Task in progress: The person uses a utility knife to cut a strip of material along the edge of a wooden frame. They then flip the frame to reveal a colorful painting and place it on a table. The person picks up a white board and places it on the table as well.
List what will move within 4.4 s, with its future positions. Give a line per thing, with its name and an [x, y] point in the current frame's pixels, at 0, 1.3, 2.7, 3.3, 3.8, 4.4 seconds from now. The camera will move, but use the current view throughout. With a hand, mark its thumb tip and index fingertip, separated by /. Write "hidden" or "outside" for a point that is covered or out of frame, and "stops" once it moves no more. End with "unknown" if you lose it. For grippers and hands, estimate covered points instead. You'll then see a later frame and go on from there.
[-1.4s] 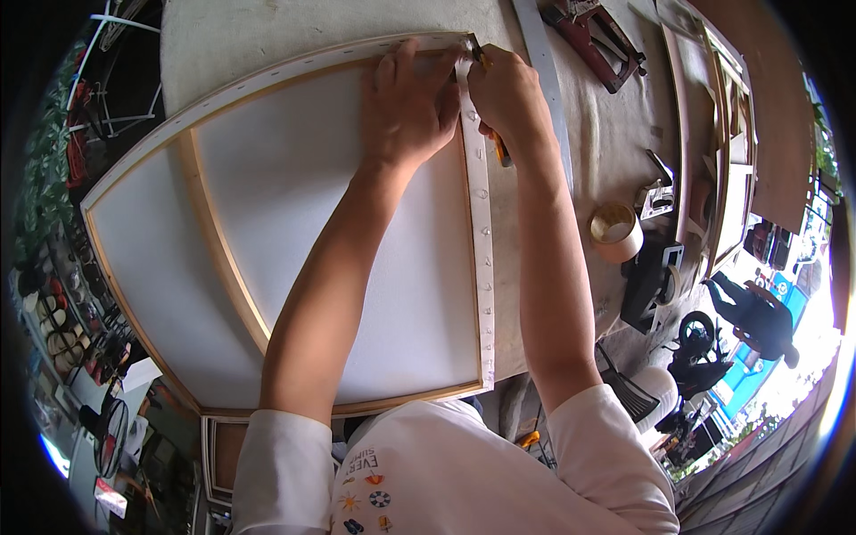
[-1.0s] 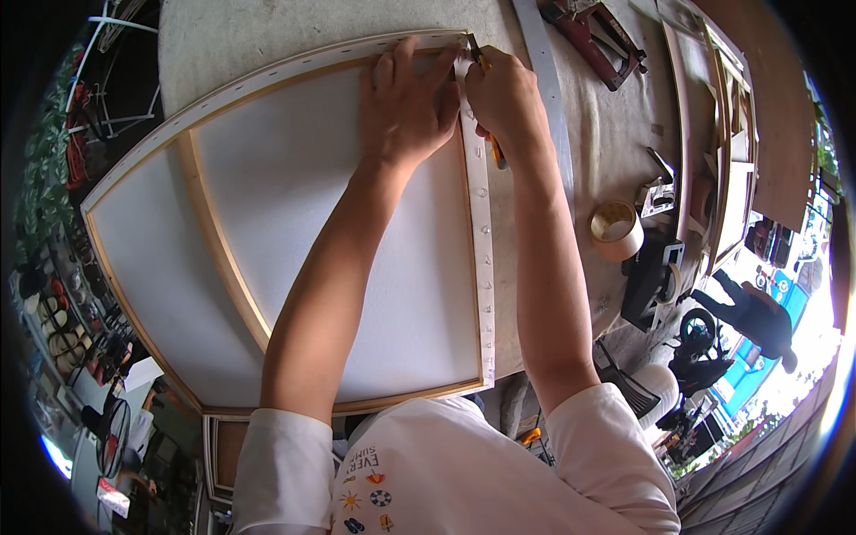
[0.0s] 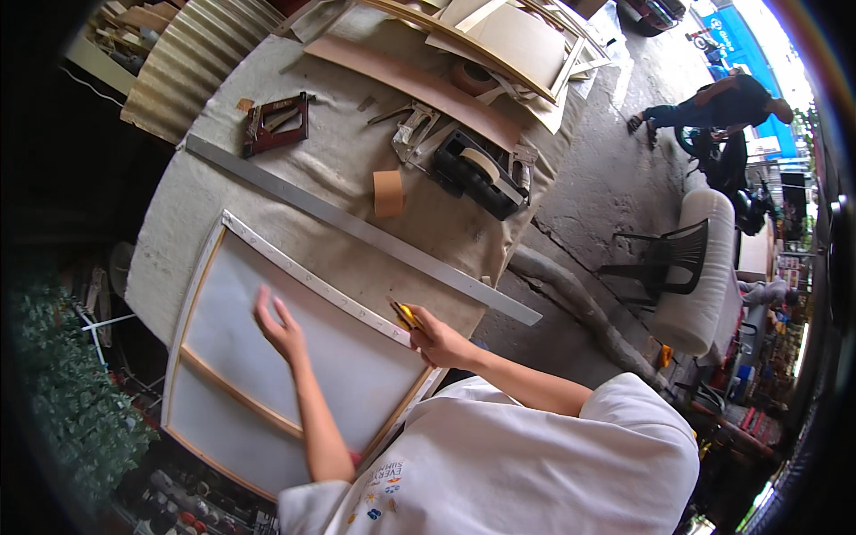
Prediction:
yellow and black utility knife: [412, 322] [347, 310] [441, 512] outside outside outside
orange and black pliers: hidden hidden [409, 530] [460, 533] outside outside
left hand: [275, 300]/[262, 289] [356, 374]/[372, 365] [433, 523]/[439, 503] outside/[457, 532] outside outside
right hand: [412, 334]/[403, 310] [489, 151]/[485, 146] [420, 522]/[399, 533] [470, 528]/outside outside outside

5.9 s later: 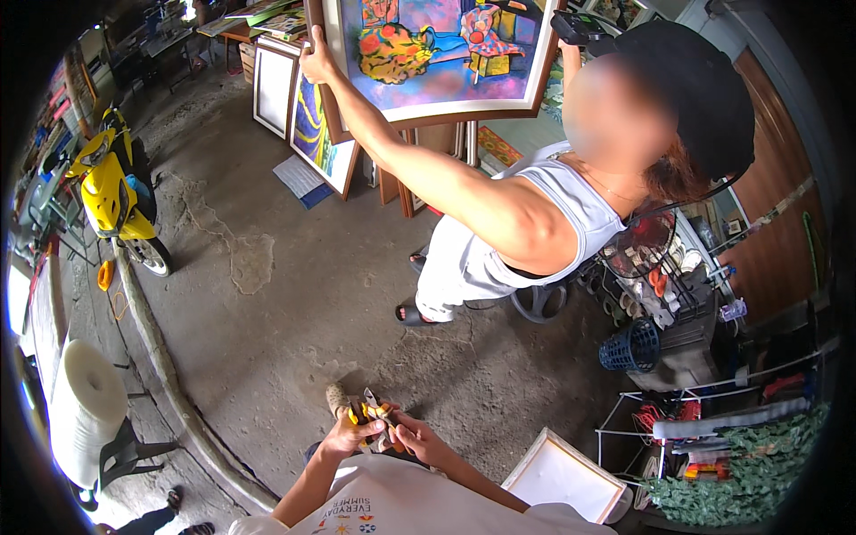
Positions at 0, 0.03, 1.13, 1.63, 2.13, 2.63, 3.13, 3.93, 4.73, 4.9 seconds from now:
yellow and black utility knife: [357, 420] [356, 422] [352, 417] [357, 417] [354, 413] [356, 403] [359, 411] [369, 400] [440, 455] [468, 459]
orange and black pliers: [381, 417] [380, 419] [375, 416] [382, 416] [375, 410] [379, 400] [379, 407] [399, 416] [481, 498] [495, 512]
left hand: [385, 423]/[391, 407] [385, 424]/[392, 409] [380, 423]/[388, 410] [383, 423]/[393, 408] [374, 416]/[388, 404] [377, 407]/[393, 395] [378, 412]/[395, 404] [383, 409]/[392, 409] [456, 455]/[453, 457] [482, 463]/[484, 464]
right hand: [396, 428]/[393, 436] [397, 428]/[392, 437] [385, 427]/[375, 425] [391, 426]/[379, 415] [386, 421]/[376, 422] [390, 407]/[382, 420] [389, 414]/[385, 430] [413, 422]/[408, 440] [489, 501]/[471, 510] [496, 513]/[481, 517]

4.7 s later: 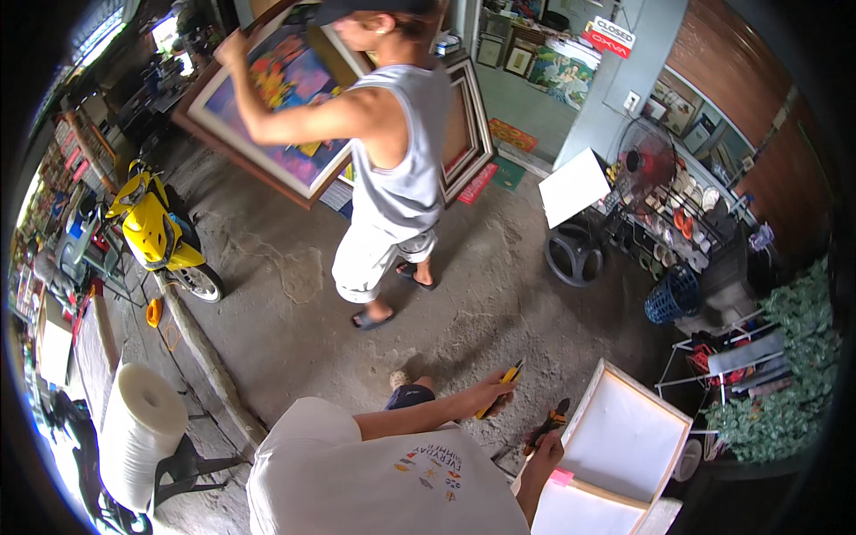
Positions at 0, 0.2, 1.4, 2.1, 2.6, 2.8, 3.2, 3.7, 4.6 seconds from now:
yellow and black utility knife: [500, 388] [528, 388] outside outside outside outside outside outside outside
orange and black pliers: [547, 425] [564, 436] outside outside outside outside outside outside outside
left hand: [516, 381]/[513, 386] [541, 381]/[543, 386] outside outside outside outside outside outside outside
right hand: [556, 428]/[539, 444] [565, 441]/[550, 451] outside outside outside outside outside outside outside

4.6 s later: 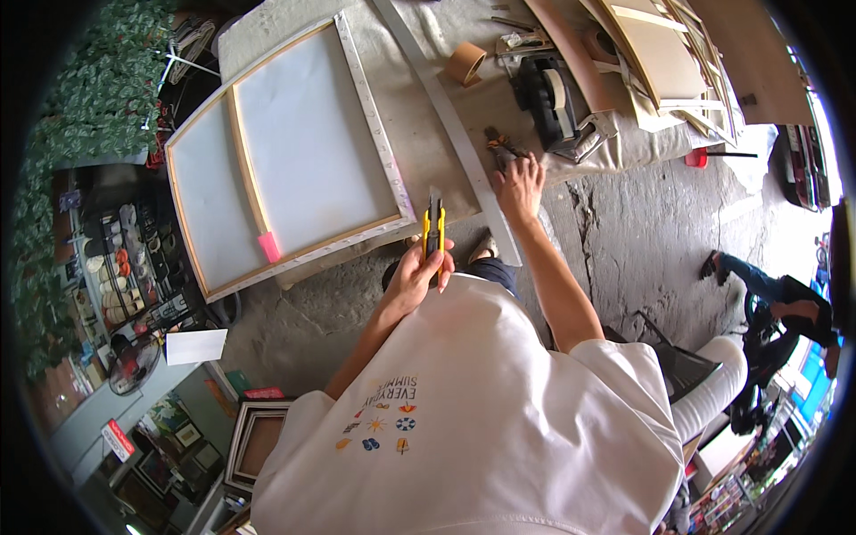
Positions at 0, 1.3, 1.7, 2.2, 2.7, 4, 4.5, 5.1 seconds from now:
yellow and black utility knife: [433, 237] [376, 51] [360, 34] [362, 33] [361, 35] [367, 61] [372, 75] [373, 74]
left hand: [440, 251]/[451, 245] [334, 47]/[329, 38] [344, 36]/[333, 23] [343, 34]/[332, 22] stops
right hand: [497, 171]/[511, 162] [367, 39]/[373, 40] [348, 24]/[357, 26] [351, 23]/[358, 26] [349, 24]/[357, 26] [359, 48]/[363, 50] [365, 62]/[369, 62] [363, 62]/[368, 66]

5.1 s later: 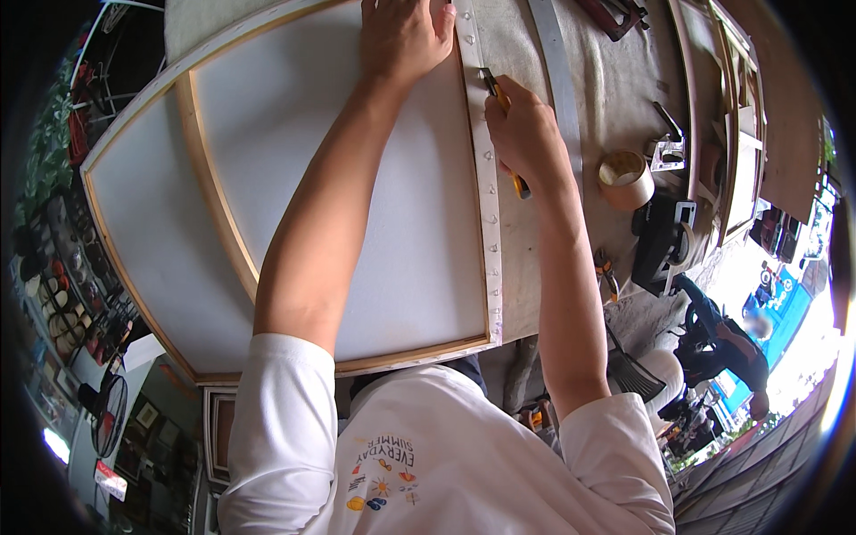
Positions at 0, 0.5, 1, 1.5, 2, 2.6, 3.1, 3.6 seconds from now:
yellow and black utility knife: [506, 132] [509, 157] [510, 177] [509, 201] [509, 222] [509, 244] [509, 266] [508, 276]
right hand: [495, 101]/[492, 103] [498, 127]/[497, 122] [498, 148]/[502, 139] [501, 174]/[503, 164] [500, 194]/[505, 179] [501, 223]/[506, 206] [504, 253]/[507, 238] [503, 269]/[506, 252]

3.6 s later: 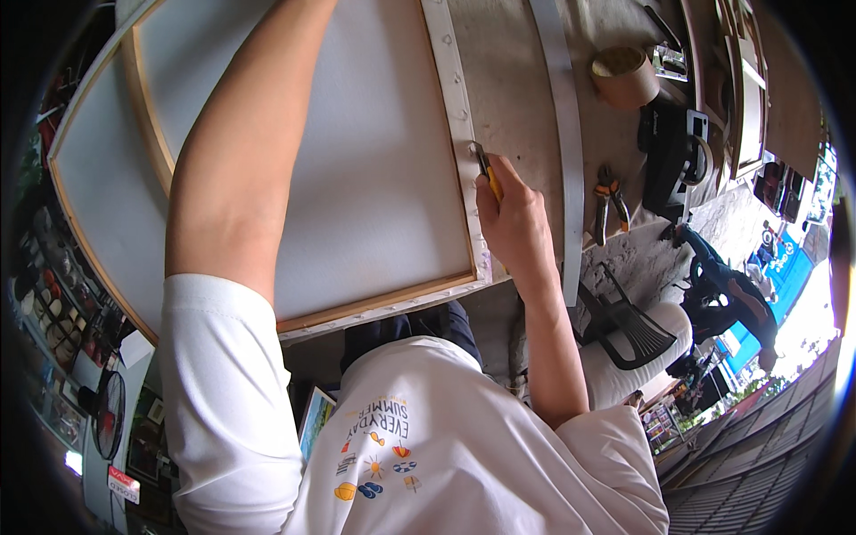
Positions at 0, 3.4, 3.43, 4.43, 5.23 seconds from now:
yellow and black utility knife: [492, 191] [513, 280] [507, 278] [515, 264] [508, 246]
canvas on wooden stretcher frame: [249, 136] [249, 136] [249, 136] [249, 136] [241, 159]
left hand: outside outside outside [413, 245]/[426, 232] [373, 304]/[373, 289]
right hand: [485, 183]/[488, 163] [499, 292]/[513, 274] [485, 285]/[502, 268] [496, 272]/[504, 262] [493, 259]/[507, 243]

